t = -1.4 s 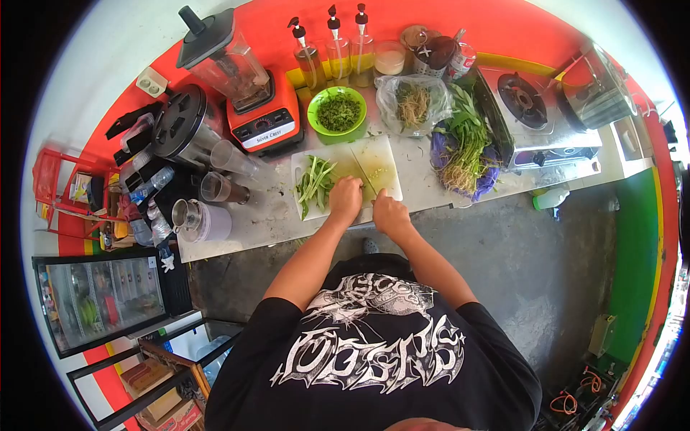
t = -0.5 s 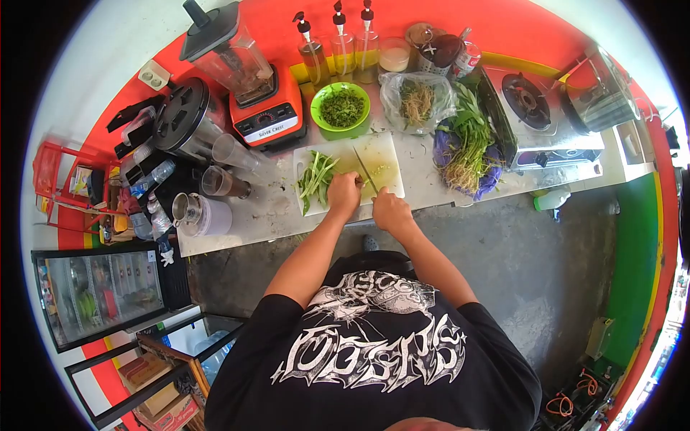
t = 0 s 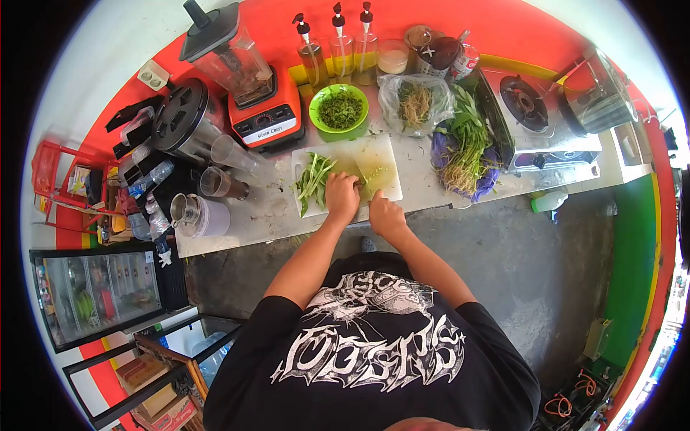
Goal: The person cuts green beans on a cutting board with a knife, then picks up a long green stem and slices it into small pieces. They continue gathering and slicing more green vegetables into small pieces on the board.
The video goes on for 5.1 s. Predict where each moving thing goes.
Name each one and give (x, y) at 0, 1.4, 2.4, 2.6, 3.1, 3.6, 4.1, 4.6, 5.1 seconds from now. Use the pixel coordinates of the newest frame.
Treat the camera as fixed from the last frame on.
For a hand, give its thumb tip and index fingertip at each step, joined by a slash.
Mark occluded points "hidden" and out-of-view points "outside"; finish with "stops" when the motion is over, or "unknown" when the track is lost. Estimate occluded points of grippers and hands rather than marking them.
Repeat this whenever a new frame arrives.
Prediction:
kitchen knife: (364, 178) (359, 172) (355, 170) (356, 172) (355, 171) (355, 174) (376, 166) (366, 170) (362, 167)
right hand: (370, 202)/(380, 201) (366, 198)/(377, 197) (369, 198)/(373, 192) (371, 201)/(375, 198) (369, 199)/(374, 195) (366, 200)/(371, 195) (380, 189)/(390, 190) (375, 192)/(386, 196) (370, 189)/(380, 189)

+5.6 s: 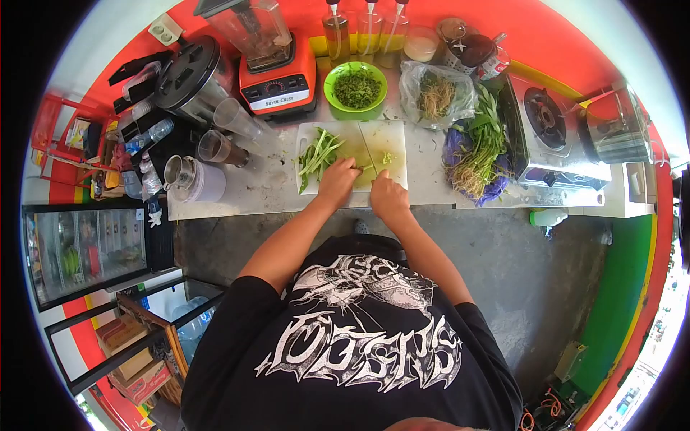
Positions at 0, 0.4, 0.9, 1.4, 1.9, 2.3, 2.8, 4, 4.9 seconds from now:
right hand: (373, 179)/(384, 180) (374, 181)/(381, 180) (371, 183)/(378, 182) (369, 177)/(375, 175) (367, 184)/(373, 179) (366, 187)/(374, 182) (360, 192)/(372, 190) stops

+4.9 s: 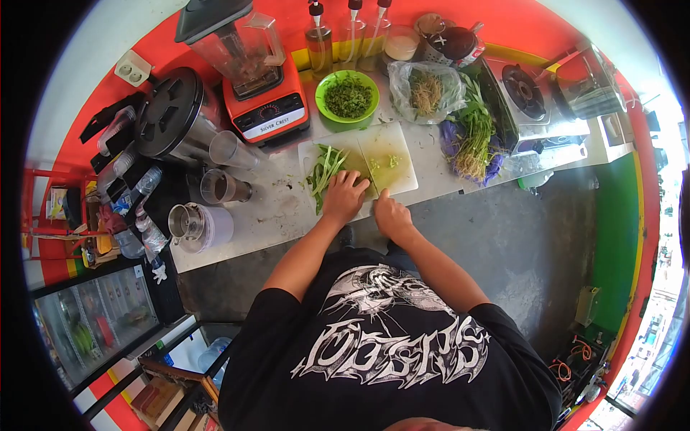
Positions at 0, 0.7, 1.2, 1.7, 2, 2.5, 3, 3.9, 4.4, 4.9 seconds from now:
kitchen knife: (370, 172) (366, 162) (368, 171) (367, 173) (363, 165) (366, 171) (365, 172) (365, 166) (382, 164) (396, 166)
left hand: (362, 190)/(366, 181) (363, 190)/(365, 182) (362, 189)/(365, 182) (363, 188)/(365, 182) (361, 189)/(365, 182) (362, 188)/(364, 182) (362, 187)/(364, 181) (363, 191)/(367, 182) (365, 194)/(375, 173) (373, 204)/(369, 181)
right hand: (375, 201)/(385, 198) (374, 193)/(385, 190) (375, 197)/(387, 195) (375, 203)/(386, 202) (374, 192)/(384, 192) (377, 199)/(385, 198) (380, 202)/(385, 200) (375, 195)/(384, 194) (396, 191)/(405, 189) (411, 189)/(417, 186)

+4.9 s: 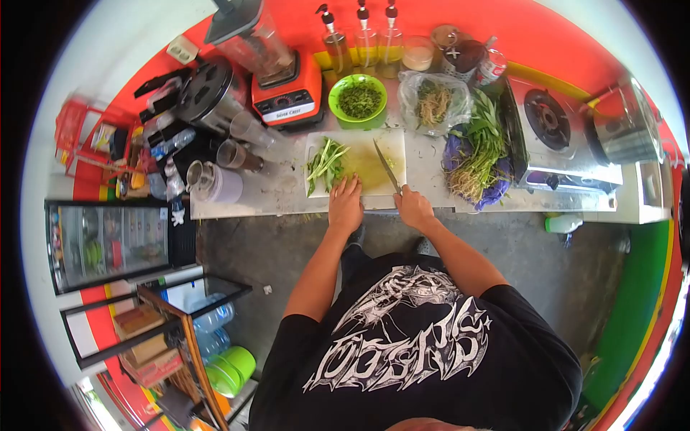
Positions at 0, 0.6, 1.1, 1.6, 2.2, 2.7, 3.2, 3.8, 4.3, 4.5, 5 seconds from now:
kitchen knife: (387, 169) (394, 180) (420, 178) (425, 177) (380, 177) (375, 175) (381, 174) (376, 175) (377, 176) (371, 167) (371, 170)
long green vegetable stem: hidden (323, 166) (325, 164) (318, 165) (355, 180) (357, 179) (370, 177) stops
left hand: (357, 199)/(359, 178) (309, 176)/(308, 168) (312, 172)/(308, 172) (310, 166)/(306, 164) (335, 189)/(336, 188) (339, 195)/(343, 188) (356, 185)/(364, 174) (356, 189)/(359, 185) (359, 190)/(360, 184) (358, 191)/(358, 189) (360, 191)/(359, 190)
right hand: (396, 194)/(406, 193) (410, 204)/(417, 202) (425, 206)/(430, 208) (428, 203)/(434, 205) (391, 202)/(399, 202) (383, 203)/(393, 202) (393, 203)/(398, 200) (388, 200)/(393, 197) (384, 197)/(394, 196) (380, 190)/(390, 189) (385, 195)/(388, 192)

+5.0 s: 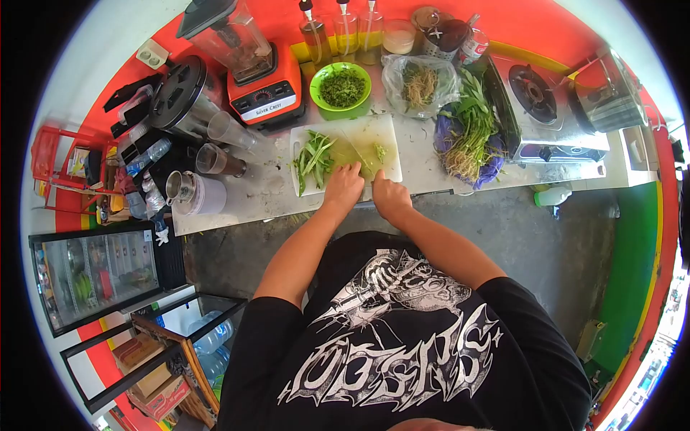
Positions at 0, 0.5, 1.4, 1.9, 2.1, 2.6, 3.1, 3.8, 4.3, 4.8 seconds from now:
kitchen knife: (363, 159) (363, 160) (355, 156) (354, 156) (353, 155) (354, 159) (349, 153) (345, 150) (346, 154) (370, 153)
long green vegetable stem: (364, 166) (362, 165) (357, 168) (356, 169) (354, 168) (355, 169) (353, 168) (353, 169) (352, 171) (350, 174)
left hand: (353, 183)/(353, 182) (351, 177)/(353, 174) (349, 180)/(356, 168) (348, 177)/(351, 168) stops
right hand: (381, 183)/(383, 181) (371, 181)/(380, 179) (367, 179)/(376, 179) (367, 178)/(374, 177) (363, 177)/(373, 175) (365, 182)/(373, 179) (361, 176)/(369, 173) (363, 180)/(367, 174) (363, 186)/(367, 180) (374, 177)/(385, 179)

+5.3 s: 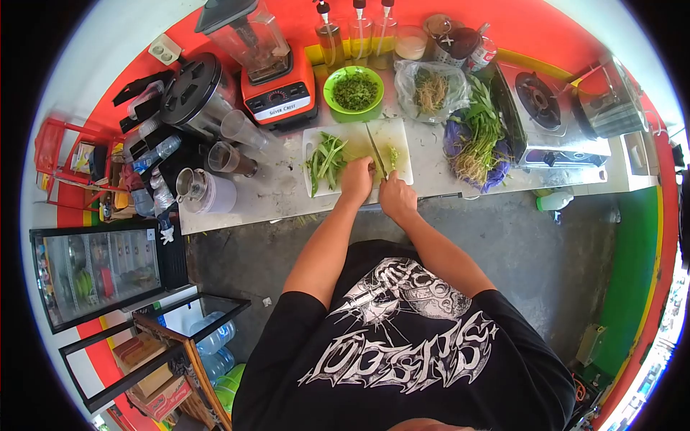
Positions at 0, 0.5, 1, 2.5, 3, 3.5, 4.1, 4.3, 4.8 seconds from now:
kitchen knife: (377, 154) (373, 154) (370, 151) (369, 161) (364, 155) (363, 157) (364, 158) (367, 167) (365, 167)
left hand: (373, 169)/(373, 165) (369, 172)/(374, 170) (366, 164)/(368, 163) (361, 181)/(365, 175) stops
right hand: (382, 178)/(393, 179) (382, 185)/(389, 183) (382, 181)/(389, 176) (380, 192)/(389, 186) (379, 186)/(385, 178) (380, 190)/(386, 181) (380, 187)/(388, 181) (382, 196)/(389, 188) (381, 197)/(386, 188)

